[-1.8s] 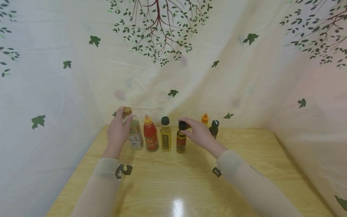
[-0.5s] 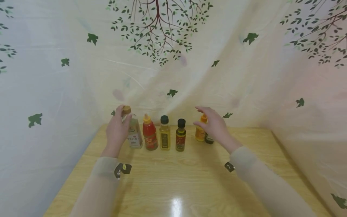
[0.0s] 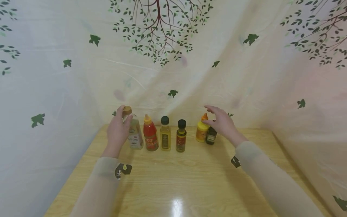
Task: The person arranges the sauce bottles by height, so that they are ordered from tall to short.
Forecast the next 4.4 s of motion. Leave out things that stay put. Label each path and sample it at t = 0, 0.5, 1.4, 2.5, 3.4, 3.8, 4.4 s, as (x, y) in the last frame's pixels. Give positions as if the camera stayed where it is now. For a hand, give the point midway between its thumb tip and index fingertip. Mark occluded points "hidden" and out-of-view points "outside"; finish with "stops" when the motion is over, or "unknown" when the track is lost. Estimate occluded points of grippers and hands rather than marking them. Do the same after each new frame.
yellow mustard bottle with orange cap: (202, 129) (202, 129) (202, 128) (200, 128) (200, 136) (198, 137) (196, 139)
right hand: (205, 113) (204, 116) (203, 118) (201, 116) (200, 123) (199, 126) (197, 127)

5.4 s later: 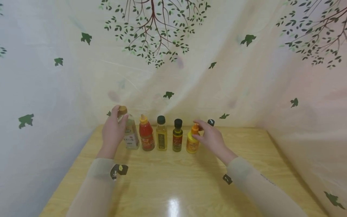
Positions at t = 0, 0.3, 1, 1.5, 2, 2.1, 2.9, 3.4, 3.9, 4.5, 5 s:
short dark green bottle: (210, 124) (210, 124) (210, 124) (210, 124) (210, 124) (210, 124) (210, 124) (226, 143) (225, 148) (220, 148) (219, 148)
left hand: (123, 110) (123, 110) (123, 110) (124, 109) (123, 111) (123, 111) (121, 116) (121, 117) (121, 116) stops
right hand: (193, 128) (196, 127) (206, 121) (209, 122) (209, 122) (210, 123) (211, 124) (213, 127) (213, 131) (210, 135) (210, 135)

